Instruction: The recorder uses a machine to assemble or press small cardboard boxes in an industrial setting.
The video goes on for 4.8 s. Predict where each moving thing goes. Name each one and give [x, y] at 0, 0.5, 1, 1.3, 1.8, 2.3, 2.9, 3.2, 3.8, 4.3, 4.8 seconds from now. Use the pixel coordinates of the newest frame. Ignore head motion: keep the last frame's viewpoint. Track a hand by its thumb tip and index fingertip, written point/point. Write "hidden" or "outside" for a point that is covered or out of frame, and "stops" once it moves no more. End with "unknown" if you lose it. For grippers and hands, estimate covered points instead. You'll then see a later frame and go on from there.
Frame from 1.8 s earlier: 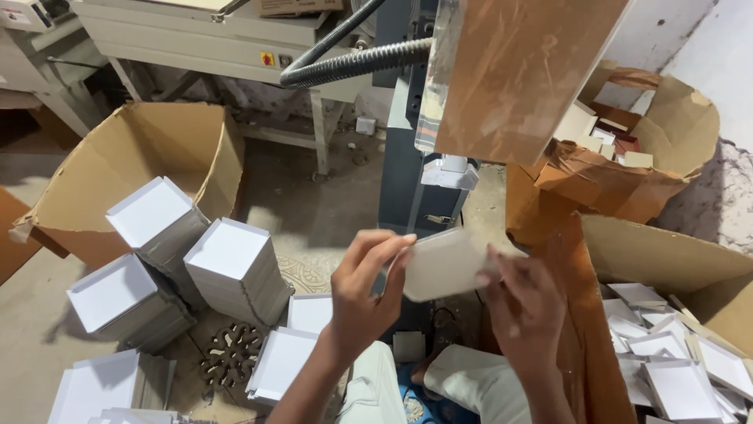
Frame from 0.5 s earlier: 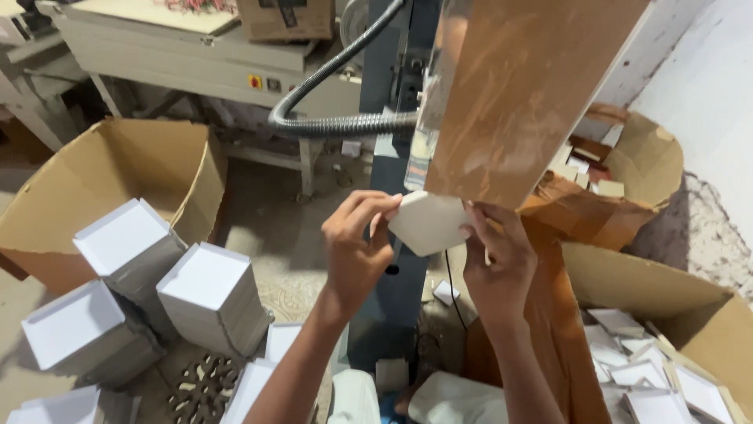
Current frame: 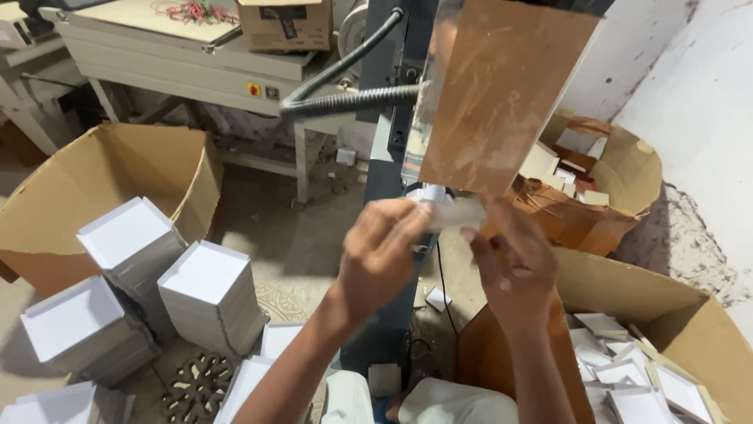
shallow white cardboard box: [449, 213] [433, 223] [428, 224] [431, 224] [448, 352] [459, 390] hidden hidden hidden hidden hidden
shallow white cardboard box: [247, 386] [247, 386] [247, 386] [247, 386] [247, 386] [247, 386] [268, 412] [267, 407] [276, 393] [441, 278] [433, 228]
left hand: [417, 231]/[437, 216] [393, 219]/[411, 200] [387, 216]/[401, 193] [397, 225]/[400, 192] outside/[377, 276] outside/[396, 328] [299, 417]/[290, 419] [296, 415]/[291, 416] [296, 413]/[294, 406] [402, 258]/[398, 238] [395, 215]/[411, 195]
right hand: [465, 236]/[472, 205] [465, 230]/[471, 205] [464, 232]/[463, 211] [465, 233]/[469, 208] [462, 415]/[492, 354] outside/[556, 323] outside/[646, 416] [509, 417]/[522, 384] [470, 420]/[470, 391] [460, 280]/[482, 244] [466, 237]/[467, 213]

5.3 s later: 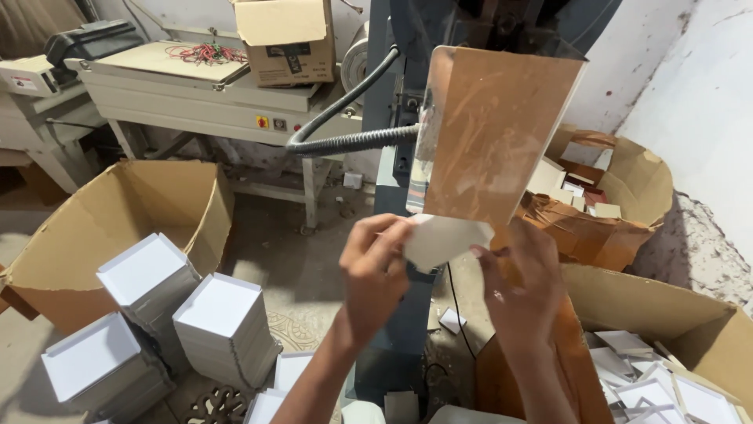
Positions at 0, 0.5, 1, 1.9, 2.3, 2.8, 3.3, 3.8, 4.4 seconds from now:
shallow white cardboard box: [445, 241] [429, 245] [430, 249] [429, 248] [442, 282] [480, 384] hidden hidden hidden
shallow white cardboard box: [264, 409] [264, 409] [264, 409] [264, 409] [264, 409] [264, 409] [282, 422] [427, 321] [435, 248]
left hand: [406, 243]/[418, 228] [389, 245]/[405, 224] [393, 237]/[404, 220] [396, 235]/[404, 221] [416, 312]/[398, 227] outside/[410, 310] outside [394, 311]/[391, 298] [401, 239]/[414, 219]
right hand: [478, 248]/[494, 220] [461, 252]/[465, 226] [468, 258]/[464, 231] [465, 247]/[467, 226] [474, 307]/[471, 294] outside/[562, 331] unknown

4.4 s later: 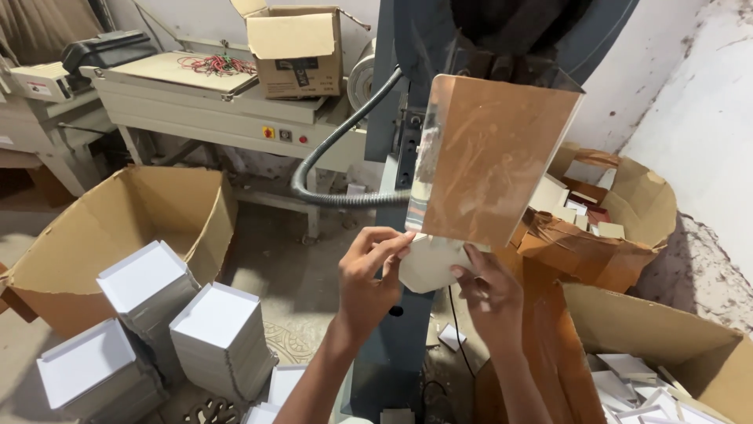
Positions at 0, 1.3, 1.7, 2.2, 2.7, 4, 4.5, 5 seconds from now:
shallow white cardboard box: [432, 261] [421, 266] [439, 264] [413, 263] [413, 352] outside outside outside
shallow white cardboard box: [261, 415] [261, 415] [261, 415] [261, 415] [261, 415] [261, 415] [261, 415] outside
left hand: [398, 251]/[410, 232] [386, 256]/[397, 237] [423, 276]/[432, 266] [377, 257]/[388, 238] [400, 372]/[382, 284] outside/[382, 374] outside/[379, 365] outside
right hand: [457, 270]/[465, 243] [462, 269]/[460, 244] [464, 276]/[471, 245] [453, 260]/[457, 239] [456, 372]/[451, 352] outside/[539, 410] outside/[512, 408] outside

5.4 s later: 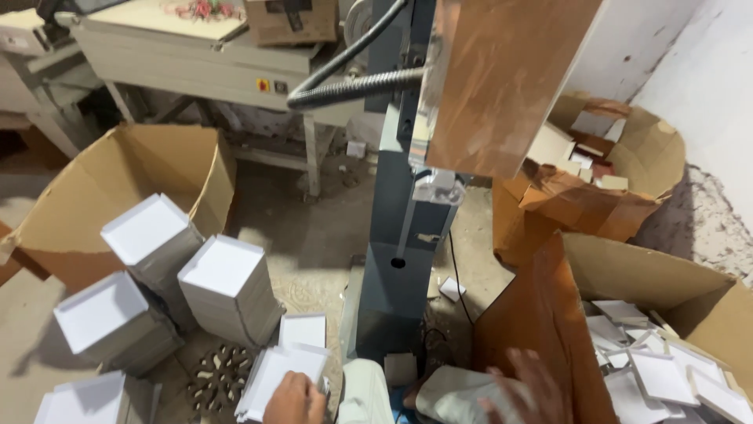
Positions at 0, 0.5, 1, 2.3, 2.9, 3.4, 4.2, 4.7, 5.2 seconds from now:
shallow white cardboard box: [286, 379] [436, 215] [436, 193] [434, 190] [430, 190] [433, 209] [435, 227] [439, 176] [433, 179]
left hand: [315, 386]/[311, 382] [402, 209]/[402, 189] [405, 184]/[418, 164] [398, 183]/[404, 168] [390, 190]/[403, 175] [391, 220]/[405, 211] [393, 242]/[414, 228] [399, 187]/[408, 168] [394, 188]/[409, 160]
right hand: [489, 394]/[500, 365] [464, 236]/[473, 202] [469, 209]/[472, 184] [468, 200]/[469, 176] [463, 196]/[466, 169] [480, 210]/[480, 203] [480, 231]/[480, 216] [514, 206]/[519, 177] [478, 197]/[472, 177]

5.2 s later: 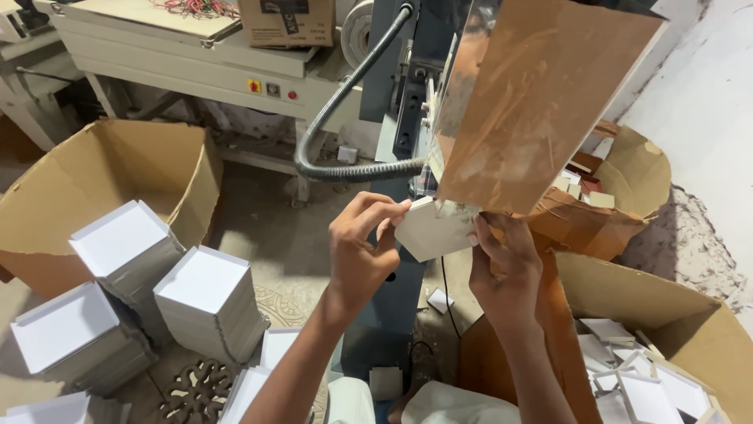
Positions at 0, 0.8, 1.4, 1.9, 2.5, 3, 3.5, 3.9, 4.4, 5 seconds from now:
shallow white cardboard box: [434, 227] [434, 223] [456, 314] [489, 395] [609, 400] [661, 402] stops
shallow white cardboard box: [247, 393] [247, 393] [247, 393] [247, 393] [266, 415] [338, 383] [442, 233] [444, 229] [439, 239] [443, 252]
left hand: [389, 227]/[406, 200] [393, 214]/[406, 194] [416, 370]/[397, 235] outside/[421, 296] [312, 413]/[297, 409] [324, 396]/[320, 391] [405, 215]/[412, 198] [404, 217]/[417, 205] [397, 223]/[409, 209] [404, 238]/[423, 219]
right hand: [479, 239]/[473, 219] [474, 230]/[473, 210] [476, 357]/[469, 349] outside/[566, 329] unknown

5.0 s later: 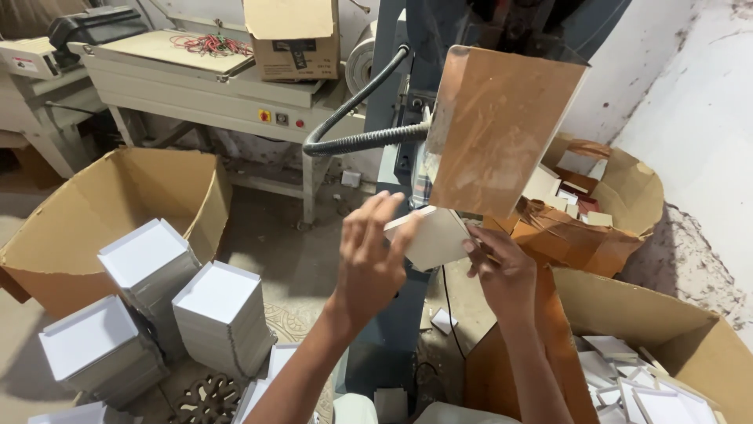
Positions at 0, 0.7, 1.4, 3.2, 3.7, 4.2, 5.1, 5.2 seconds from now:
shallow white cardboard box: [252, 400] [252, 400] [252, 400] outside [409, 370] [425, 234] [435, 238] [436, 245]
left hand: [397, 234]/[413, 215] [396, 226]/[408, 207] [392, 221]/[401, 209] outside [374, 363]/[371, 355] [392, 224]/[407, 203] [404, 233]/[405, 217] [408, 235]/[408, 219]
right hand: [468, 245]/[472, 225] [465, 239]/[465, 216] [455, 239]/[460, 218] outside/[562, 413] [442, 378]/[451, 334] [456, 237]/[461, 217] [457, 246]/[470, 227] [457, 245]/[471, 230]

